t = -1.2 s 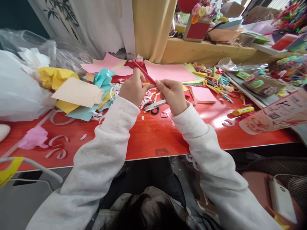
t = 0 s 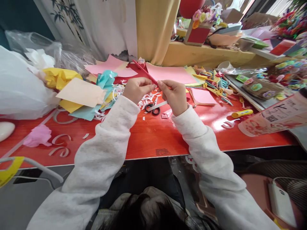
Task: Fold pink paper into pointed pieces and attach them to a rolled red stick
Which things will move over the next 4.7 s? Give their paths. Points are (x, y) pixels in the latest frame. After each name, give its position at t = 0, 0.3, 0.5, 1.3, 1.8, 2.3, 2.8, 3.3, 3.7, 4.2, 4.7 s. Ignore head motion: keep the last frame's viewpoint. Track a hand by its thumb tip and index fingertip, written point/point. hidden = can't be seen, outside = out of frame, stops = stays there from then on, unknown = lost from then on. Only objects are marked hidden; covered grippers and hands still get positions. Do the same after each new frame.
rolled red paper stick: (147, 73) (146, 73) (147, 73) (152, 72) (152, 73) (152, 73) (155, 71) (150, 86) (149, 93) (150, 94) (151, 95)
left hand: (156, 86)/(155, 88) (156, 85)/(156, 88) (156, 86)/(155, 89) (158, 86)/(157, 88) (158, 85)/(156, 87) (157, 85)/(155, 89) (144, 84)/(142, 89) (145, 91)/(149, 84) (149, 94)/(148, 94) (150, 94)/(148, 94) (151, 96)/(149, 98)
right hand: (159, 80)/(156, 89) (160, 79)/(156, 87) (160, 79)/(158, 88) (162, 79)/(159, 90) (162, 78)/(158, 90) (161, 80)/(157, 90) (165, 76)/(160, 89) (154, 85)/(160, 97) (149, 91)/(154, 101) (154, 96)/(153, 99) (153, 98)/(151, 99)

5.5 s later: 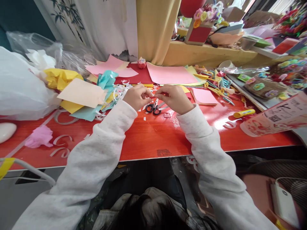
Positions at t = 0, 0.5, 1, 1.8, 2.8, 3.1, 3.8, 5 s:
rolled red paper stick: (153, 96) (153, 90) (150, 91) (158, 94) (166, 119) (169, 120) (240, 149) (207, 137)
pointed folded pink paper piece: hidden (188, 126) (188, 126) hidden hidden hidden (194, 126) (201, 114)
left hand: (154, 100)/(152, 98) (150, 95)/(144, 94) (158, 92)/(146, 93) (160, 86)/(156, 97) (166, 100)/(156, 104) (166, 97)/(160, 106) (194, 125)/(184, 124) (189, 117)/(191, 116)
right hand: (156, 95)/(155, 97) (169, 87)/(168, 85) (194, 102)/(204, 95) (161, 105)/(160, 110) (157, 109)/(156, 114) (158, 111)/(158, 117) (237, 135)/(229, 133) (207, 126)/(205, 121)

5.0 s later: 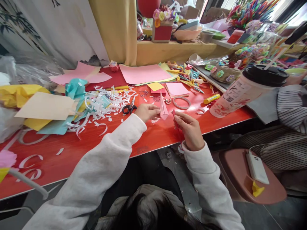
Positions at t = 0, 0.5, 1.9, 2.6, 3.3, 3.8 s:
rolled red paper stick: (177, 127) (168, 129) (167, 130) (166, 130) (164, 132) (162, 132)
pointed folded pink paper piece: (164, 108) (158, 105) (159, 106) (159, 105) (155, 104) (153, 102)
left hand: (161, 112)/(161, 111) (156, 108)/(156, 107) (157, 110)/(157, 108) (157, 110)/(158, 108) (160, 111)/(157, 112) (159, 109)/(156, 110)
right hand: (175, 117)/(174, 113) (163, 118)/(166, 107) (162, 118)/(163, 114) (162, 118)/(162, 119) (160, 122)/(157, 121) (159, 121)/(156, 119)

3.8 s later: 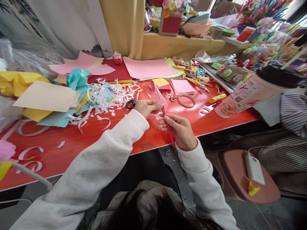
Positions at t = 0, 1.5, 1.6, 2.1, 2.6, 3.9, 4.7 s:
rolled red paper stick: (169, 130) (164, 131) (162, 135) (163, 110) (154, 116) (152, 122) (152, 125)
pointed folded pink paper piece: (160, 98) (159, 97) (164, 101) (167, 83) (160, 93) (151, 93) (150, 98)
pointed folded pink paper piece: hidden hidden hidden (152, 106) (143, 93) (148, 94) (148, 97)
left hand: (166, 105)/(162, 106) (169, 108)/(162, 109) (171, 113)/(165, 113) (147, 102)/(144, 98) (144, 97)/(139, 93) (152, 93)/(149, 92) (150, 90)/(148, 94)
right hand: (166, 117)/(162, 115) (167, 114)/(165, 108) (171, 109)/(166, 105) (170, 85)/(168, 85) (163, 94)/(162, 92) (153, 99)/(150, 98) (152, 101)/(147, 98)

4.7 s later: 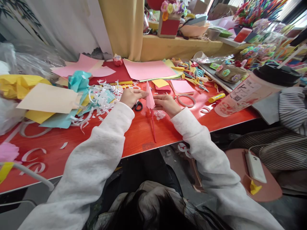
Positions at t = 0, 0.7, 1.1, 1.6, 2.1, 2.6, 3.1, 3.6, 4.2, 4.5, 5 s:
rolled red paper stick: (153, 125) (153, 125) (154, 126) (153, 126) (154, 125) (152, 124) (152, 124) (157, 122) (158, 120) (154, 118) (143, 107)
pointed folded pink paper piece: (151, 98) (150, 100) (151, 100) (150, 100) (151, 98) (151, 98) (153, 96) (154, 96) (152, 95) (150, 92) (149, 85)
pointed folded pink paper piece: (148, 97) (148, 99) (148, 99) (148, 99) (149, 98) (149, 97) (150, 96) (151, 95) (149, 93) (147, 91) (147, 85)
left hand: (150, 91)/(149, 94) (152, 94)/(149, 97) (151, 95)/(149, 97) (151, 96)/(149, 98) (151, 96)/(149, 96) (149, 95)/(149, 89) (149, 95)/(149, 90) (152, 96)/(149, 99) (150, 94)/(148, 98) (147, 92)/(146, 96) (147, 86)/(144, 88)
right hand: (153, 101)/(147, 99) (152, 102)/(146, 100) (152, 103)/(146, 100) (150, 99)/(147, 101) (150, 99)/(148, 98) (151, 99)/(149, 98) (151, 98)/(148, 97) (155, 94)/(151, 95) (156, 97)/(151, 92) (153, 98)/(149, 89) (151, 94)/(147, 85)

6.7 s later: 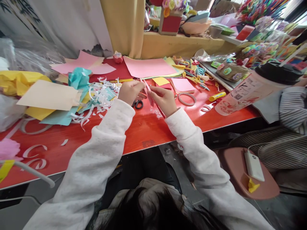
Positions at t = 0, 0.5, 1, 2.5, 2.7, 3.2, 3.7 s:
rolled red paper stick: (160, 111) hidden hidden (157, 124) (158, 123) (160, 122) (158, 126)
pointed folded pink paper piece: (150, 95) (151, 88) (153, 87) (152, 95) (154, 94) (156, 92) (154, 97)
pointed folded pink paper piece: (146, 91) (147, 88) (148, 89) (150, 95) (151, 94) (154, 94) (152, 99)
left hand: (145, 86)/(146, 90) (146, 86)/(148, 90) (147, 85)/(149, 89) (148, 86)/(148, 87) (150, 86)/(149, 87) (152, 92)/(155, 90) (149, 100)/(154, 100)
right hand: (149, 91)/(145, 90) (152, 89)/(148, 89) (153, 87)/(151, 86) (149, 88)/(146, 92) (152, 85)/(148, 90) (155, 84)/(151, 88) (155, 85)/(146, 90)

